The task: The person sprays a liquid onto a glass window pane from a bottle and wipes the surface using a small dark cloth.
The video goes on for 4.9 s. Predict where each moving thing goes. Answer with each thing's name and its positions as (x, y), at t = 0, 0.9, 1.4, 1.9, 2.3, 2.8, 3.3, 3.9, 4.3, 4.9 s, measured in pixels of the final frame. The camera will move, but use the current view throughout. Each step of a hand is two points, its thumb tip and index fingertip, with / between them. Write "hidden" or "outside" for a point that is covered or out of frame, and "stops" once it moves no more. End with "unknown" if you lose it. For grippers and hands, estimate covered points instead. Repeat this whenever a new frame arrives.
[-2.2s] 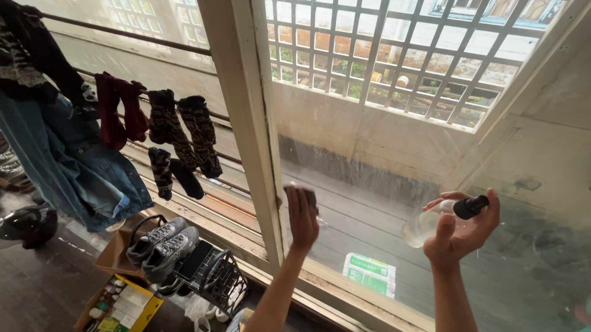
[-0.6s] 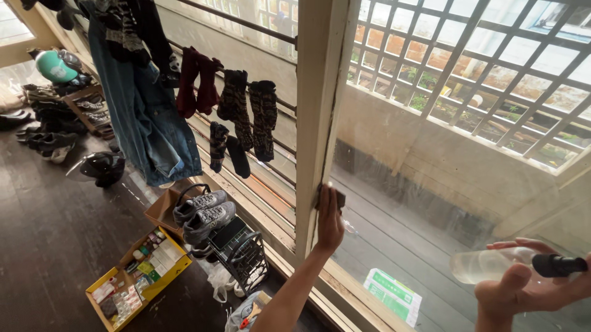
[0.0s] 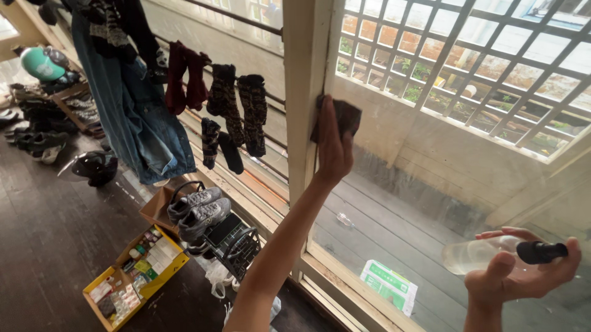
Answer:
small dark cloth: (338, 120) (276, 228) (252, 222) (263, 212) (270, 203) (365, 108) (334, 177) (339, 136) (340, 127) (324, 196)
clear spray bottle with black nozzle: (494, 256) (370, 211) (373, 215) (375, 233) (390, 243) (454, 239) (451, 240) (444, 236) stops
left hand: (347, 131)/(329, 101) (277, 229)/(272, 215) (241, 229)/(233, 217) (248, 218)/(240, 209) (258, 209)/(250, 196) (363, 127)/(364, 101) (343, 192)/(333, 173) (343, 142)/(332, 126) (341, 139)/(343, 120) (324, 207)/(321, 188)
right hand: (508, 253)/(566, 244) (363, 191)/(384, 171) (362, 202)/(380, 182) (364, 223)/(377, 204) (385, 224)/(403, 205) (463, 228)/(505, 204) (451, 232)/(495, 210) (445, 229)/(486, 209) stops

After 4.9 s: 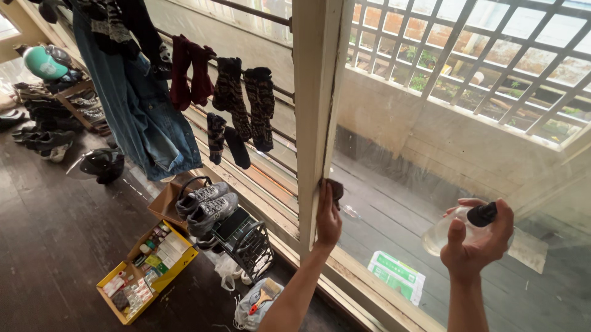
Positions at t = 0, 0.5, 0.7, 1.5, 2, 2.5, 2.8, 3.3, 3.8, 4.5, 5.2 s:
small dark cloth: (332, 192) (363, 114) (373, 91) (339, 173) (360, 143) (337, 198) (349, 122) (340, 194) (344, 157) (340, 200) (300, 194)
clear spray bottle with black nozzle: (454, 231) (457, 233) (461, 233) (455, 232) (457, 231) (454, 230) (453, 232) (457, 233) (455, 233) (460, 238) (394, 235)
left hand: (332, 202)/(329, 183) (353, 135)/(356, 108) (360, 115)/(366, 88) (342, 181)/(336, 169) (361, 157)/(353, 142) (340, 211)/(334, 201) (349, 138)/(340, 126) (342, 201)/(335, 192) (344, 167)/(336, 157) (343, 209)/(336, 199) (302, 201)/(291, 194)
right hand: (456, 222)/(497, 202) (458, 225)/(501, 205) (459, 227)/(505, 203) (452, 226)/(497, 201) (454, 226)/(499, 201) (452, 224)/(497, 201) (452, 224)/(497, 202) (454, 226)/(498, 202) (455, 221)/(498, 201) (458, 227)/(504, 205) (382, 222)/(398, 205)

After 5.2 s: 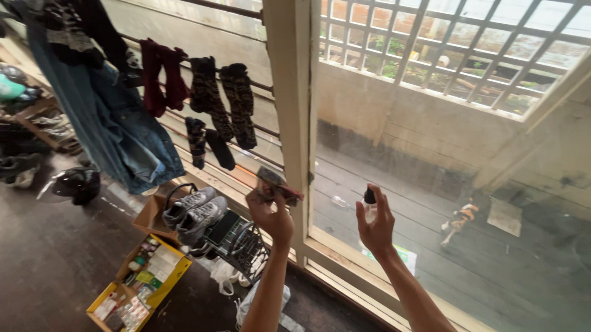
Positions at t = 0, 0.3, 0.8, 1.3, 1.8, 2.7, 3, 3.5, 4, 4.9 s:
small dark cloth: (277, 186) (263, 189) (267, 191) (266, 191) (266, 192) (333, 172) (322, 222) (321, 159) (314, 196) (322, 141)
clear spray bottle with black nozzle: (370, 214) (351, 212) (354, 228) (354, 231) (343, 231) (430, 224) (429, 225) (431, 226) (425, 225) (426, 227)
left hand: (279, 192)/(268, 187) (261, 193)/(248, 189) (268, 194)/(256, 192) (266, 195)/(255, 191) (267, 196)/(255, 189) (338, 177)/(328, 174) (322, 226)/(319, 220) (324, 167)/(316, 161) (316, 203)/(309, 194) (324, 145)/(317, 138)
right hand: (358, 203)/(371, 185) (340, 201)/(350, 182) (344, 219)/(353, 201) (342, 219)/(352, 202) (332, 219)/(340, 201) (430, 217)/(462, 196) (429, 218)/(458, 198) (430, 220)/(459, 199) (424, 218)/(451, 199) (424, 221)/(448, 201)

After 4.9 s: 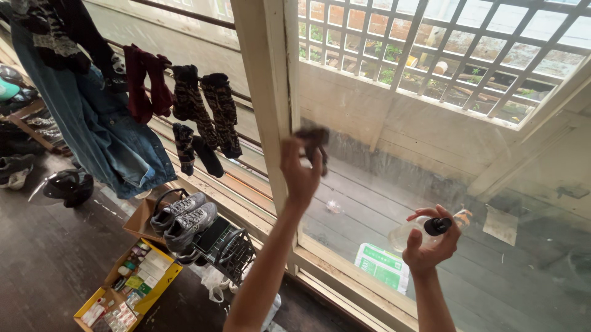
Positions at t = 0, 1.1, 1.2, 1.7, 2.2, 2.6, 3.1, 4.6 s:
small dark cloth: (314, 144) (313, 157) (311, 172) (308, 208) (324, 166) (315, 208) (310, 212) (307, 160)
left hand: (315, 148)/(308, 141) (317, 162)/(309, 156) (315, 175)/(307, 170) (311, 212)/(305, 205) (326, 173)/(322, 165) (320, 213)/(313, 207) (314, 216)/(309, 212) (311, 167)/(306, 161)

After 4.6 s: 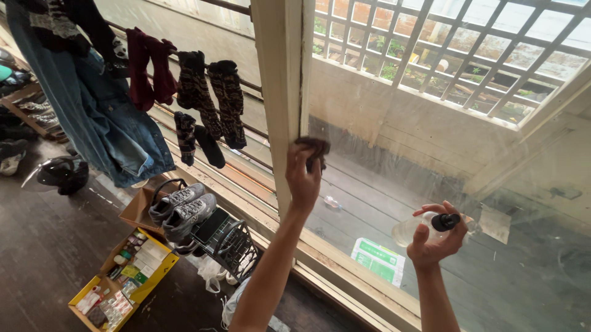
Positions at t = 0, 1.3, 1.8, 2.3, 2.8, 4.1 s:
small dark cloth: (314, 151) (326, 97) (330, 134) (318, 201) (325, 121) (348, 159)
left hand: (317, 159)/(312, 152) (328, 107)/(323, 92) (333, 147)/(325, 125) (318, 212)/(315, 192) (324, 134)/(316, 108) (354, 177)/(343, 154)

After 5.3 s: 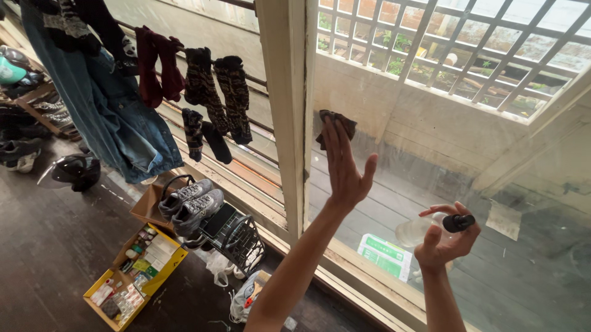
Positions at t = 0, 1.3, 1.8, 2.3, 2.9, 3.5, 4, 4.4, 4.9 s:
small dark cloth: (337, 129) (249, 219) (285, 205) (310, 199) (328, 154) (420, 213) (480, 240) (386, 189) (318, 163)
clear spray bottle with black nozzle: (428, 230) (345, 204) (412, 234) (438, 251) (445, 248) (523, 271) (534, 276) (498, 262) (473, 255)
left hand: (369, 155)/(334, 126) (241, 244)/(230, 206) (280, 223)/(265, 193) (314, 210)/(293, 185) (349, 164)/(323, 139) (437, 234)/(440, 212) (459, 243)/(487, 242) (388, 201)/(394, 186) (326, 170)/(309, 151)
right hand: (435, 226)/(457, 206) (334, 190)/(346, 172) (405, 217)/(424, 204) (437, 231)/(460, 219) (450, 238)/(487, 227) (541, 272)/outside (558, 279)/outside (516, 261)/(570, 252) (486, 248)/(532, 237)

